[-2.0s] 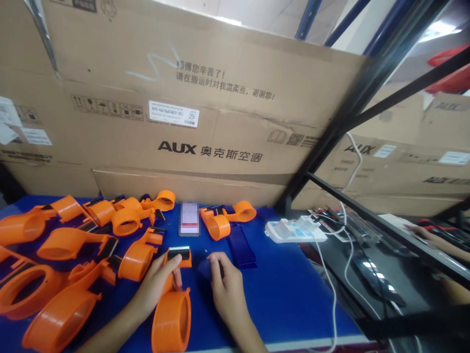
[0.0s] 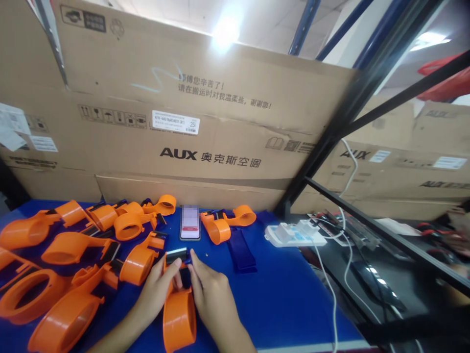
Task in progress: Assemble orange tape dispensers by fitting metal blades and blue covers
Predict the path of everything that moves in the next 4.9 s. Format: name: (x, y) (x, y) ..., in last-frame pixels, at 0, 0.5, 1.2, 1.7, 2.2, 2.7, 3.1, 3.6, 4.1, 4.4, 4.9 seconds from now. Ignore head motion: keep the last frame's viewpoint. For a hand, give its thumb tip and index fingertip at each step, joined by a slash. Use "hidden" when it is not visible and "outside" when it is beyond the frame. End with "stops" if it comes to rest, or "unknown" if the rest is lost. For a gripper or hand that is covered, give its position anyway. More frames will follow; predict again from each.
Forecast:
orange tape dispenser: (179, 306) (176, 309) (166, 311) (171, 308) (178, 302) (182, 298) (185, 294) (188, 289) (191, 289) (191, 290) (182, 283)
small blue cover: (188, 258) (186, 261) (186, 266) (175, 264) (172, 259) hidden hidden hidden hidden hidden hidden
long translucent blue cover: (241, 252) (241, 252) (241, 252) (242, 249) (257, 253) (191, 274) (191, 270) (192, 266) (192, 263) (192, 263) (192, 277)
left hand: (180, 257)/(180, 274) (180, 256)/(178, 282) (182, 261)/(187, 263) (173, 265)/(184, 245) (174, 253)/(180, 242) (171, 251)/(174, 243) (172, 251)/(173, 244) (172, 250)/(172, 243) (174, 252)/(172, 242) (175, 252)/(172, 242) (171, 263)/(172, 241)
right hand: (194, 271)/(189, 246) (198, 272)/(188, 248) (189, 282)/(175, 264) (248, 250)/(255, 248) (259, 256)/(260, 252) (196, 300)/(194, 268) (200, 294)/(196, 269) (203, 285)/(198, 265) (205, 283)/(199, 262) (205, 281)/(199, 260) (199, 295)/(197, 268)

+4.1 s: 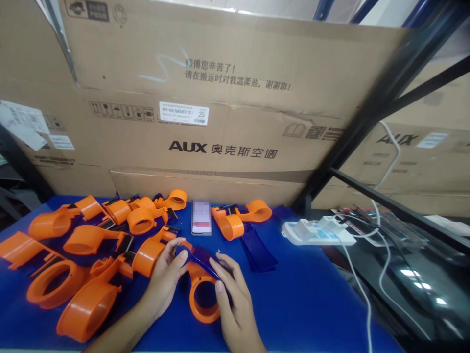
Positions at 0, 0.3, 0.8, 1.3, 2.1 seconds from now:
orange tape dispenser: (203, 287) (204, 288) (194, 280) (189, 269) (188, 266)
long translucent blue cover: (203, 261) (204, 261) (204, 276) (202, 282) (210, 284)
left hand: (185, 249)/(183, 238) (186, 249)/(183, 238) (182, 260)/(182, 238) (189, 264)/(179, 247) (180, 258)/(188, 242)
right hand: (218, 282)/(211, 260) (218, 280)/(211, 258) (211, 294)/(210, 266) (213, 302)/(199, 286) (219, 296)/(210, 273)

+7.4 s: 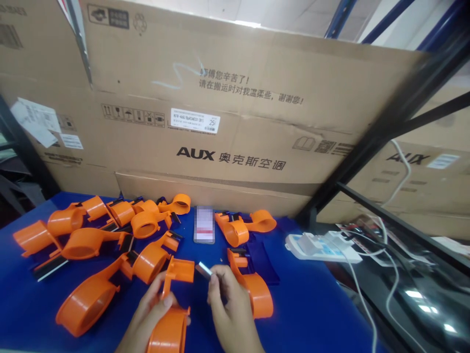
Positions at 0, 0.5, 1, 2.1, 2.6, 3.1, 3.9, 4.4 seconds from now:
orange tape dispenser: (170, 313) (169, 314) (171, 318) hidden (192, 298) (202, 299) (192, 297) hidden
metal blade: (203, 270) (203, 268) (199, 271) hidden (193, 255) (204, 251) (189, 273) hidden
left hand: (171, 289)/(169, 270) (171, 288)/(170, 272) (177, 290)/(181, 287) unknown
right hand: (213, 273)/(207, 278) (214, 271)/(206, 268) (211, 278)/(202, 263) (265, 268)/(266, 246) (252, 245)/(247, 242) (250, 242)/(249, 236) (231, 259)/(229, 254) (247, 228)/(254, 220)

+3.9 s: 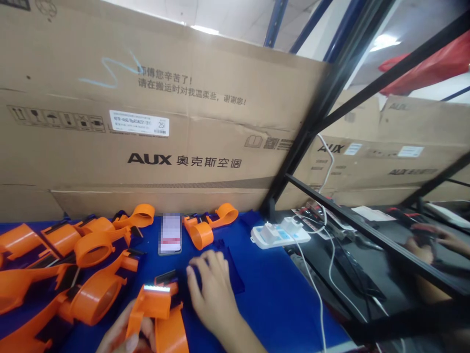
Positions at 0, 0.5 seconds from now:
right hand: (193, 265)/(192, 260) (208, 230)/(215, 219)

